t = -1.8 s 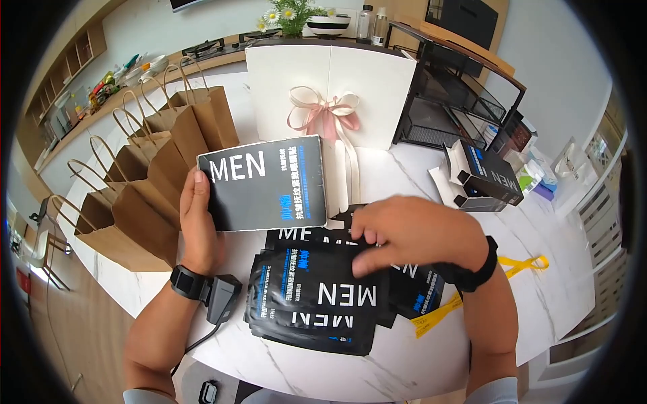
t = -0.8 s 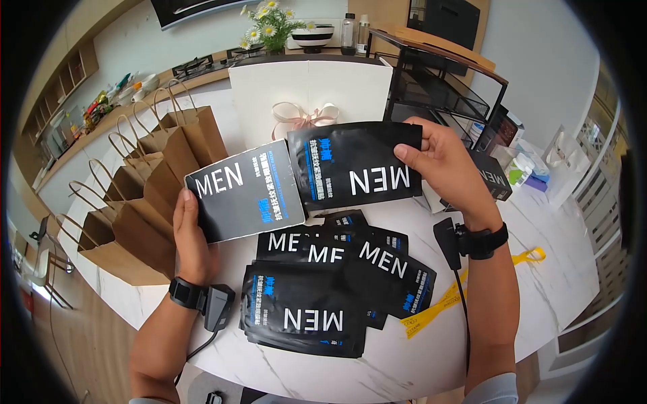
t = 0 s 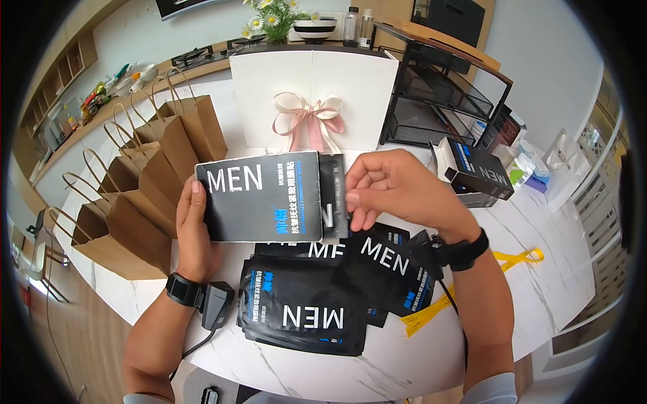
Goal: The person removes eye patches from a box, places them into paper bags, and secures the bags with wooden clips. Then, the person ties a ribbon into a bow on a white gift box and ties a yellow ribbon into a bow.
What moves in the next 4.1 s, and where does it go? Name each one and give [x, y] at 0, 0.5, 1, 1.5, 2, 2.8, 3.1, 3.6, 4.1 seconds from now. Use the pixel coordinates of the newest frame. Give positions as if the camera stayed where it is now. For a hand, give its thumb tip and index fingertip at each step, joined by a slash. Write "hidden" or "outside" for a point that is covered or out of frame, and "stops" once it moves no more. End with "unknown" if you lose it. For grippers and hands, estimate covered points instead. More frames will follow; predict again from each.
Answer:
black MEN eye patch sachet: [392, 271] [387, 274] [400, 185] [373, 203] [357, 211] [338, 193] [326, 206] hidden hidden
left hand: [193, 180]/[216, 171] [188, 180]/[209, 171] [186, 181]/[207, 172] [190, 180]/[212, 170] [194, 180]/[215, 173] [193, 179]/[217, 173] [195, 180]/[218, 172] [193, 179]/[219, 172] [210, 184]/[235, 179]
right hand: [350, 197]/[351, 196] [371, 272]/[382, 227] [409, 158]/[407, 146] [368, 169]/[373, 158] [353, 181]/[347, 168] [374, 178]/[372, 165] [331, 188]/[336, 180] [315, 192]/[318, 193] [302, 255]/[328, 112]

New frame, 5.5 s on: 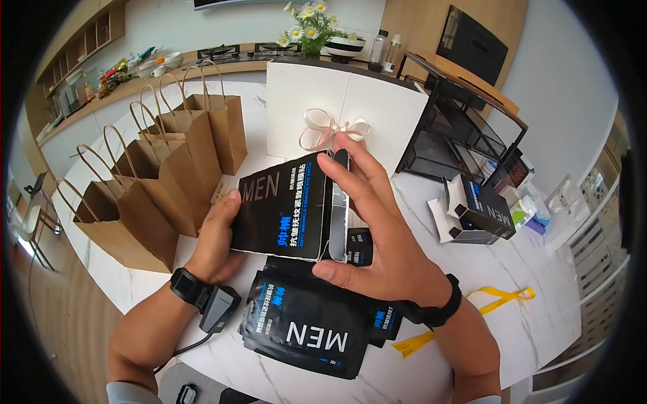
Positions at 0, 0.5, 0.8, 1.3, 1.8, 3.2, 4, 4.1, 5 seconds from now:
black MEN eye patch box: [285, 207] [291, 207] [299, 193] [289, 182] [279, 175] [222, 30] [206, 32] [204, 40] [194, 103]
left hand: [235, 190]/[261, 190] [236, 190]/[262, 190] [253, 196]/[250, 168] [261, 202]/[226, 162] [252, 201]/[220, 169] [244, 199]/[232, 177] stops
right hand: [314, 269]/[325, 161] [313, 277]/[328, 160] [335, 202]/[373, 111] [320, 154]/[348, 99] [295, 138]/[313, 94] outside outside [207, 8]/outside [190, 110]/[197, 92]

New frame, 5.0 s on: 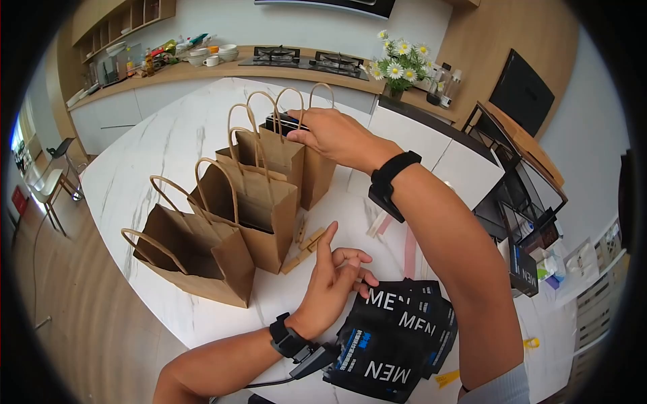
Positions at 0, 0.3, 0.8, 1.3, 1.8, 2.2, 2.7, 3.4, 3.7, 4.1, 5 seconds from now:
black MEN eye patch box: [285, 125] [301, 127] stops
black MEN eye patch box: [523, 268] [523, 268] [519, 273] [514, 265] [514, 254] [417, 272] [372, 247] [361, 240] [367, 244] [373, 252] [386, 272]
pair of black MEN eye patch sachets: [379, 361] [379, 361] [379, 361] [379, 361] [379, 361] [379, 361] [386, 347] [448, 282] [490, 248] [470, 271] [468, 294]
right hand: [288, 138]/[292, 115] [323, 121]/[322, 114] [515, 256]/[512, 246] [508, 281]/[508, 263] [526, 219]/[540, 220] [458, 226]/[450, 232] [409, 350]/[419, 321] [466, 283]/[471, 272] [505, 258]/[507, 249] [486, 274]/[488, 266] [482, 294]/[480, 282]

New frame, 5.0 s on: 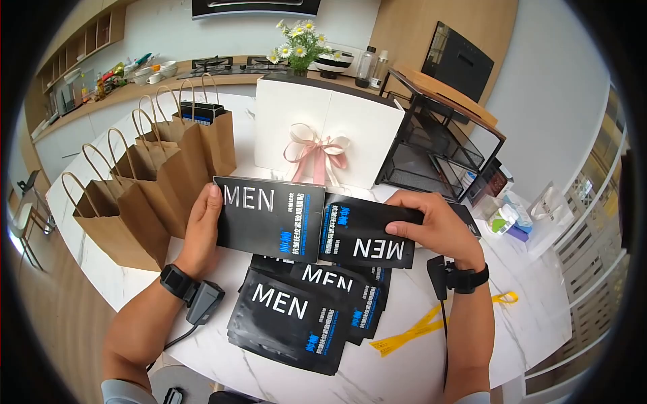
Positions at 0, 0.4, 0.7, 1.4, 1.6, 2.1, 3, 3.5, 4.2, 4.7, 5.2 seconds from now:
black MEN eye patch box: [269, 217] [274, 221] [271, 221] [265, 219] [264, 216] [253, 203] [258, 202] [263, 211] [262, 214] [259, 211] [256, 208]
pair of black MEN eye patch sachets: [369, 232] [351, 233] [334, 220] hidden hidden hidden hidden hidden hidden hidden hidden
black MEN eye patch sachet: [288, 319] [288, 319] [288, 319] [288, 319] [288, 319] [288, 319] [373, 204] [358, 214] hidden hidden hidden
black MEN eye patch sachet: hidden hidden hidden hidden hidden hidden [290, 323] [290, 323] [290, 323] [287, 320] [365, 234]
left hand: [214, 184]/[238, 191] [218, 185]/[240, 194] [215, 185]/[237, 193] [210, 184]/[234, 193] [206, 183]/[232, 190] [200, 180]/[224, 183] [205, 181]/[226, 182] [209, 185]/[228, 192] [207, 187]/[229, 193] unknown
right hand: [387, 230]/[384, 218] [349, 229]/[359, 214] [339, 224]/[335, 225] [309, 214]/[309, 228] [319, 211]/[306, 205] [325, 286]/[346, 261] [402, 203]/[400, 189] [375, 200]/[373, 190] [327, 208]/[325, 206] [320, 315]/[328, 276] [397, 228]/[399, 217]

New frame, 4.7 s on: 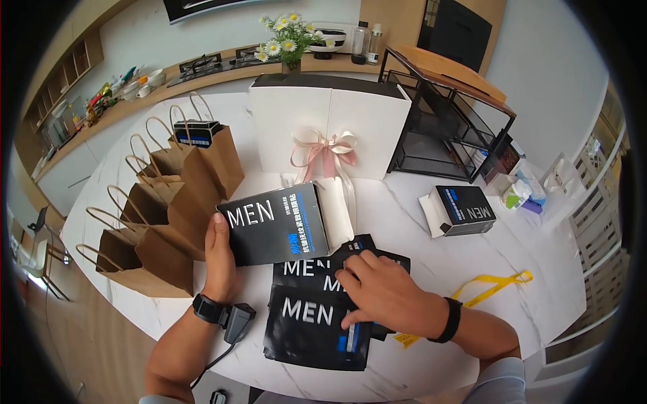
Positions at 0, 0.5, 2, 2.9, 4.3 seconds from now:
black MEN eye patch sachet: [316, 327] [383, 244] hidden hidden hidden
black MEN eye patch sachet: hidden [319, 333] [319, 333] [322, 290] [349, 211]
right hand: [346, 319]/[350, 283] [414, 233]/[415, 222] [335, 225]/[330, 222] [352, 281]/[354, 266] [378, 184]/[376, 181]

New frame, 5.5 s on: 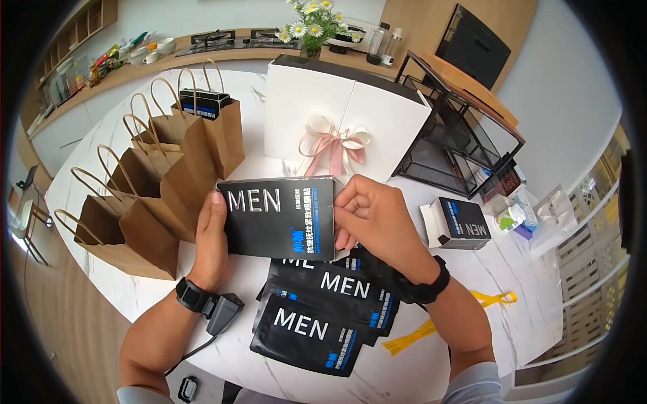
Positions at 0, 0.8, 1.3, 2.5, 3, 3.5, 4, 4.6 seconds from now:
black MEN eye patch box: [277, 218] [265, 202] [267, 206] [277, 219] [267, 208] [267, 206] [262, 201] [265, 199]
black MEN eye patch sachet: [307, 337] [319, 306] [400, 196] hidden hidden hidden hidden hidden
black MEN eye patch sachet: hidden [312, 344] [312, 344] [312, 344] [312, 344] [339, 317] [356, 324] [356, 324]
black MEN eye patch sachet: hidden hidden hidden hidden hidden [327, 280] [384, 235] [373, 190]
left hand: [215, 190]/[240, 192] [202, 189]/[226, 187] [205, 189]/[229, 188] [217, 190]/[241, 192] [207, 190]/[230, 189] stops
right hand: [332, 211]/[337, 213] [348, 305]/[348, 279] [433, 197]/[437, 185] [336, 225]/[332, 219] [352, 313]/[355, 260] [364, 270]/[369, 264] [422, 196]/[423, 195] [427, 163]/[425, 163]

